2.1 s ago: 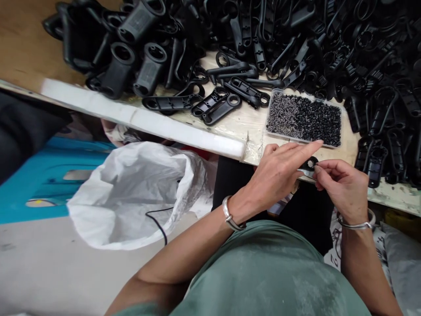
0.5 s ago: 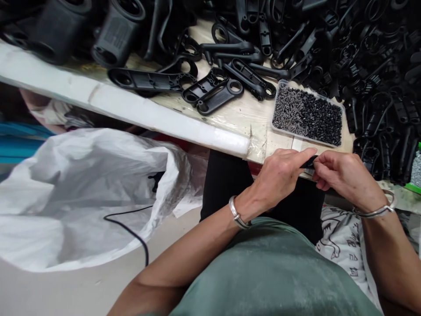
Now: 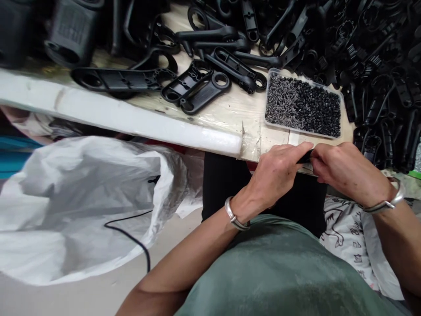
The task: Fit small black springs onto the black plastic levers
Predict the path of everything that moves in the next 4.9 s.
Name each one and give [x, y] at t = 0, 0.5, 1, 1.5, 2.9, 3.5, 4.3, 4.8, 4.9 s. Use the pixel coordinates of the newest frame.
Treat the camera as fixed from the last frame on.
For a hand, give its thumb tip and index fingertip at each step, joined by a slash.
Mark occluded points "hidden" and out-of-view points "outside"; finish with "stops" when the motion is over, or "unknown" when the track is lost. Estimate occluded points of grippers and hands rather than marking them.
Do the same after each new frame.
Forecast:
black plastic lever: [305, 157] [307, 157] [319, 158] [320, 157] [347, 109] [347, 110] [345, 114] [359, 108] [359, 108]
black plastic lever: [232, 72] [232, 72] [232, 72] [232, 72] hidden [246, 82] [247, 59] [316, 146] [310, 148]
left hand: [295, 160]/[312, 146] [299, 162]/[309, 138] [312, 163]/[324, 142] [314, 161]/[326, 141] [238, 75]/[245, 90] [243, 80]/[247, 93] [233, 25]/[244, 23] [318, 129]/[307, 115] [316, 140]/[304, 126]
right hand: [312, 160]/[311, 168] [328, 157]/[326, 151] [322, 159]/[326, 147] [325, 155]/[324, 147] [352, 102]/[351, 92] [348, 114]/[346, 109] [352, 114]/[346, 119] [352, 142]/[331, 133] [345, 148]/[323, 140]

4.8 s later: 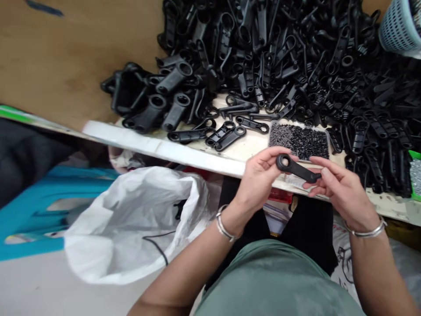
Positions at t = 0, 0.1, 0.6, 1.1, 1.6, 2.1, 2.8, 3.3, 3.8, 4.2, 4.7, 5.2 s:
black plastic lever: [298, 169] [293, 172] [296, 173] [301, 177] [304, 178] [307, 184] [310, 184] [304, 183] [302, 181] [303, 182] [304, 183] [302, 177]
left hand: [290, 158]/[286, 150] [291, 165]/[286, 156] [304, 187]/[295, 155] [298, 186]/[314, 176] [304, 187]/[313, 176] [306, 189]/[316, 187] [308, 188]/[316, 187] [300, 187]/[315, 180] [298, 187]/[313, 181] [302, 188]/[312, 188] [303, 190]/[313, 185] [297, 181]/[304, 179]
right hand: [321, 165]/[312, 160] [316, 170]/[305, 165] [302, 181]/[294, 183] [322, 176]/[316, 169] [316, 176]/[313, 167] [311, 184]/[306, 174] [313, 185]/[310, 170] [318, 182]/[309, 170] [315, 181]/[309, 169] [311, 184]/[305, 173] [311, 186]/[304, 175] [308, 180]/[304, 168]

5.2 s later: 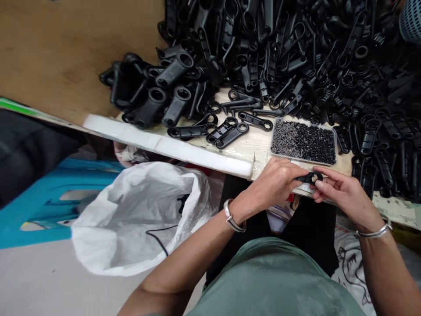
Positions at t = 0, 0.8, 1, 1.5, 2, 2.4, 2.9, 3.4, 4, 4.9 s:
black plastic lever: [308, 178] [300, 174] stops
small black spring: hidden hidden hidden hidden hidden [314, 138] [309, 137] [304, 137] [310, 155] [321, 180]
left hand: [302, 182]/[310, 181] [286, 136]/[284, 145] [300, 132]/[299, 143] [310, 136]/[304, 145] [300, 130]/[304, 137] [311, 138]/[315, 140] [303, 138]/[308, 140] [294, 136]/[292, 143] [306, 154]/[311, 155] [315, 179]/[320, 179]
right hand: [314, 182]/[310, 168] [315, 141]/[310, 142] [316, 142]/[311, 143] [330, 149]/[324, 148] [318, 146]/[314, 149] [312, 142]/[309, 140] [307, 139]/[307, 142] [301, 140]/[303, 139] [312, 159]/[311, 155] [333, 185]/[329, 178]

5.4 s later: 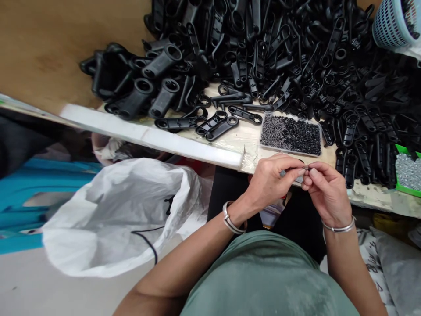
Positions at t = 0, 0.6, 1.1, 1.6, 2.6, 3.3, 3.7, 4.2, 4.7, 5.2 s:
black plastic lever: [287, 163] [287, 163] [287, 163] [287, 163] [288, 166] [287, 166] [285, 166] [292, 167] [302, 173] [301, 171]
small black spring: [307, 168] [303, 172] [301, 178] [298, 188] hidden hidden hidden hidden hidden hidden
left hand: [302, 169]/[306, 169] [300, 172]/[304, 174] [300, 178]/[303, 182] [294, 192]/[297, 191] [285, 171]/[287, 168] [282, 175]/[294, 172] [283, 175]/[291, 176] [280, 173]/[293, 172] [286, 181]/[303, 176] [287, 181]/[302, 178]
right hand: [309, 172]/[310, 167] [303, 171]/[304, 172] [302, 179]/[299, 179] [298, 190]/[297, 193] [298, 169]/[297, 174] [300, 168]/[300, 176] unknown

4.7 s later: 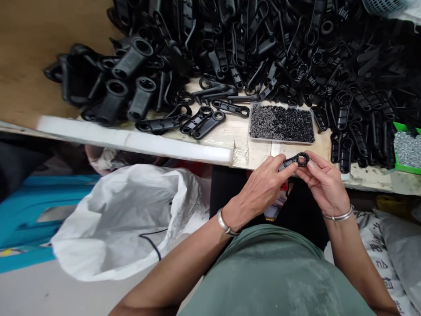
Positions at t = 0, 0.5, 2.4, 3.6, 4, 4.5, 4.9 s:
black plastic lever: [231, 107] [231, 107] [232, 96] [254, 152] [254, 152] [255, 153] [261, 150]
black plastic lever: hidden hidden hidden [231, 90] [219, 115] [209, 110] [209, 110]
left hand: [280, 172]/[297, 166] [280, 172]/[297, 167] [224, 100]/[232, 96] [218, 95]/[235, 90] [208, 115]/[229, 111] [244, 147]/[245, 153] [243, 146]/[249, 152]

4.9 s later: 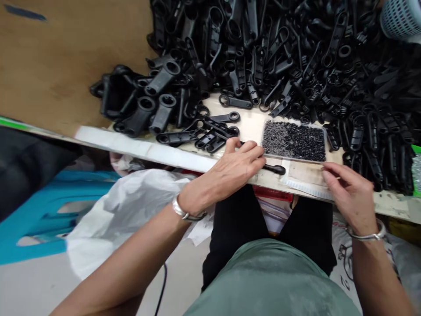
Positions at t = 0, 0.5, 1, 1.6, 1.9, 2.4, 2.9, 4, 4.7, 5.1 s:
black plastic lever: [272, 169] [300, 174] [294, 172] stops
small black spring: hidden hidden hidden [314, 148] [310, 151] [301, 159] [325, 159] [316, 162] [300, 149] [291, 138]
left hand: [255, 162]/[259, 168] [287, 178]/[292, 172] [279, 151]/[279, 154] [279, 140]/[280, 148] [288, 142]/[289, 143] [300, 161]/[290, 150] [304, 141]/[311, 142] [270, 136]/[278, 136] [287, 140]/[282, 130] [293, 140]/[288, 134]
right hand: [323, 172]/[317, 165] [307, 169]/[298, 167] [310, 147]/[308, 145] [315, 150]/[311, 147] [310, 152]/[310, 149] [302, 162]/[301, 154] [324, 159]/[328, 153] [316, 164]/[317, 158] [300, 153]/[303, 147] [292, 137]/[294, 135]

